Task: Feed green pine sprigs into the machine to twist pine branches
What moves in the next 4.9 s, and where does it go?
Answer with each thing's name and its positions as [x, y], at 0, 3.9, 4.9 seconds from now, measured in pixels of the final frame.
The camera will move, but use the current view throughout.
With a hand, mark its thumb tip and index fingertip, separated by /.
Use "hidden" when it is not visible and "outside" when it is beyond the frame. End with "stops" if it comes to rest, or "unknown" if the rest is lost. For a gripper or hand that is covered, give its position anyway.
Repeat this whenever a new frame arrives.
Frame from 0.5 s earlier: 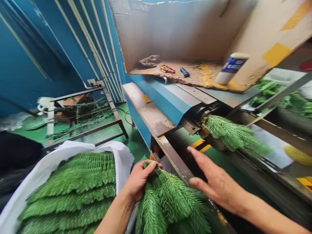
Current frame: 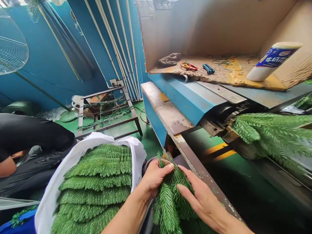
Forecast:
bunch of green pine sprigs: [172, 198] [192, 180] [180, 192]
left hand: [174, 166]/[171, 167] [176, 156]/[174, 159] [173, 161]/[173, 160]
right hand: [182, 184]/[177, 167] [226, 118]/[234, 109] [271, 142]/[261, 128]

